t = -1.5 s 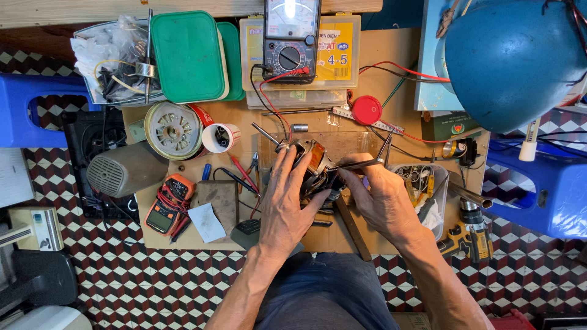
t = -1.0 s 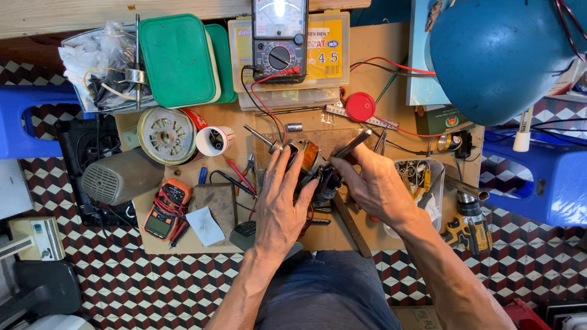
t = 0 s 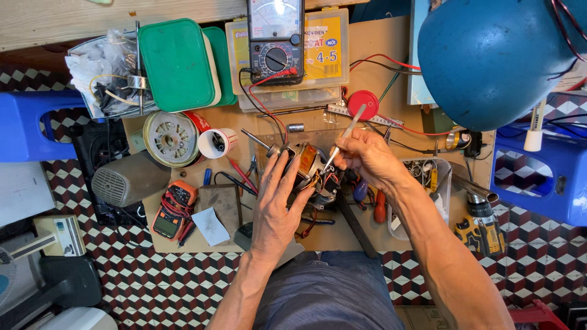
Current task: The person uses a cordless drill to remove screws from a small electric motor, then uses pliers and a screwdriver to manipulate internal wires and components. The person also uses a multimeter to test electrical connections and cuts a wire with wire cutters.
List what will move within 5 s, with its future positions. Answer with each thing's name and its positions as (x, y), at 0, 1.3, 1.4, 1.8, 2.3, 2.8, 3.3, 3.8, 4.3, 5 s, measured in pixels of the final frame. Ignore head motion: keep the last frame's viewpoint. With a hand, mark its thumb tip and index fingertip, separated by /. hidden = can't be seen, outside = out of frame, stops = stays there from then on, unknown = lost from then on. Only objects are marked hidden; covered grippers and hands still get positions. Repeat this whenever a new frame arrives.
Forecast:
metal tweezers: (346, 136) (358, 200) (357, 200) (345, 202) (350, 208) (357, 178) (378, 183) (389, 213) (359, 165) (357, 180)
left hand: (310, 191)/(298, 158) (313, 176)/(311, 165) (313, 176)/(311, 166) (313, 177)/(311, 165) (313, 177)/(310, 165) (316, 180)/(310, 165) (318, 181)/(312, 162) (319, 183)/(316, 165) (314, 179)/(314, 162) (314, 180)/(316, 164)
right hand: (339, 139)/(340, 145) (340, 199)/(341, 185) (338, 200)/(339, 184) (335, 203)/(331, 188) (339, 203)/(331, 188) (345, 179)/(342, 169) (360, 181)/(364, 175) (369, 209)/(369, 199) (347, 179)/(346, 158) (337, 189)/(343, 178)

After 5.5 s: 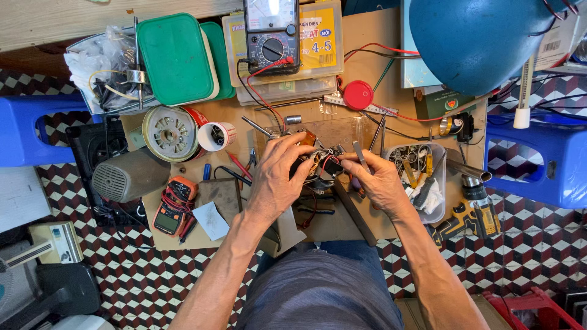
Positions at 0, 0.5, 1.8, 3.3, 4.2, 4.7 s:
metal tweezers: (361, 159) (359, 162) (359, 156) (413, 179) (368, 182) (356, 177)
right hand: (346, 165)/(340, 160) (340, 171)/(341, 164) (348, 161)/(342, 157) (419, 163)/(387, 173) (346, 180)/(352, 167) (337, 176)/(341, 164)

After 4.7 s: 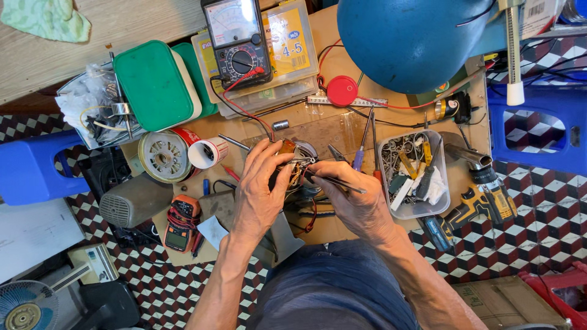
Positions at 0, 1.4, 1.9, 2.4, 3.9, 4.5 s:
metal tweezers: (336, 182) (355, 171) (351, 167) (387, 177) (324, 175) (329, 170)
left hand: (289, 169)/(287, 156) (294, 175)/(294, 156) (300, 174)/(293, 164) (298, 170)/(295, 167) (297, 175)/(290, 172) (299, 176)/(292, 172)
right hand: (317, 182)/(318, 170) (327, 172)/(328, 164) (343, 166)/(344, 163) (365, 169)/(357, 169) (311, 182)/(319, 163) (314, 179)/(316, 159)

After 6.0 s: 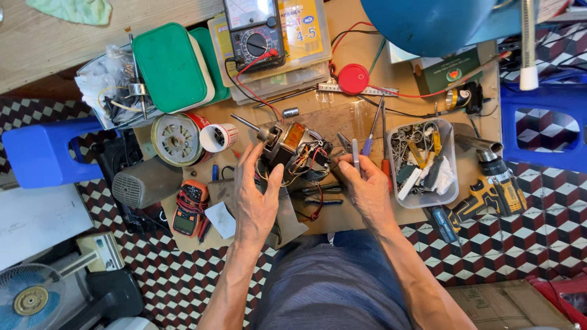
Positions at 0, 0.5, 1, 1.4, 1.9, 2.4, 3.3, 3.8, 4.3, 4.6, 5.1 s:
small electric fan motor: (293, 149) (295, 170) (298, 177) (296, 193) (296, 193) (296, 193) (296, 193) (284, 172) (282, 165) (283, 160) (282, 156)
metal tweezers: (356, 158) (336, 164) (347, 167) (357, 164) (445, 258) hidden hidden hidden hidden hidden hidden
left hand: (280, 170)/(258, 145) (295, 180)/(266, 143) (292, 179)/(268, 145) (264, 186)/(256, 166) (349, 213)/(352, 219) (336, 191)/(345, 192) (307, 199)/(304, 187) (298, 187)/(250, 161) (290, 179)/(250, 156) (288, 178)/(258, 156) (288, 176)/(258, 155)
right hand: (344, 163)/(337, 160) (328, 174)/(329, 163) (337, 173)/(339, 155) (346, 173)/(345, 159) (444, 232)/(425, 224) (478, 207)/(458, 201) (404, 202)/(393, 181) (315, 162)/(319, 139) (314, 165)/(319, 133) (315, 168)/(318, 136) (316, 165)/(316, 142)

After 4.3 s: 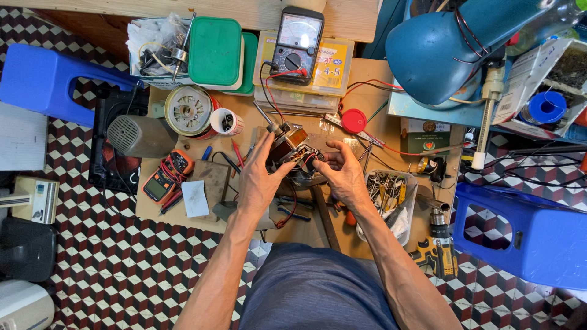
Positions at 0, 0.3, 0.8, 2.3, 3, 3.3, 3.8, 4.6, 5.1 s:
left hand: (293, 165)/(269, 132) (292, 163)/(275, 136) (292, 162)/(275, 135) (296, 197)/(293, 183) (310, 184)/(306, 167) (314, 184)/(309, 166) (301, 187)/(299, 174) (298, 161)/(283, 130) (311, 172)/(295, 127)
right hand: (316, 164)/(328, 144) (315, 167)/(326, 146) (317, 165)/(322, 149) (333, 162)/(329, 152) (332, 163)/(327, 156) (332, 164)/(326, 155) (333, 164)/(328, 156) (332, 165)/(329, 157) (328, 166)/(328, 161)

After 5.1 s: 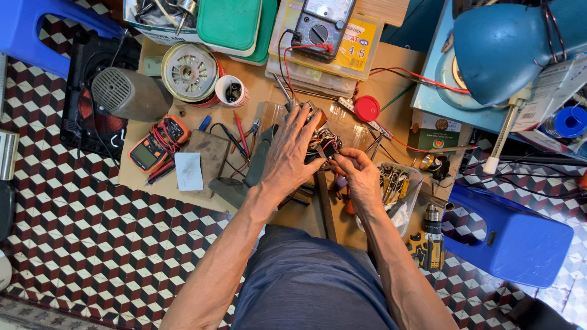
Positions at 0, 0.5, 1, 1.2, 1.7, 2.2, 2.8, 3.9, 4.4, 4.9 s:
purple-handled screwdriver: (343, 179) (343, 179) (343, 179) (343, 179) (343, 179) (343, 179) (369, 169) (392, 180) (395, 180) (391, 159)
left hand: (324, 162)/(316, 112) (325, 162)/(317, 112) (327, 161)/(321, 111) (332, 163)/(324, 108) (336, 158)/(331, 116) (332, 157)/(327, 117) (336, 169)/(327, 122) (333, 169)/(326, 128) stops
right hand: (340, 157)/(340, 152) (337, 157)/(339, 154) (342, 160)/(340, 154) (343, 162)/(338, 154) (392, 210)/(390, 202) (394, 221)/(388, 221) (357, 175)/(362, 183) (410, 189)/(403, 176) (412, 189)/(406, 177) (420, 167)/(393, 152)

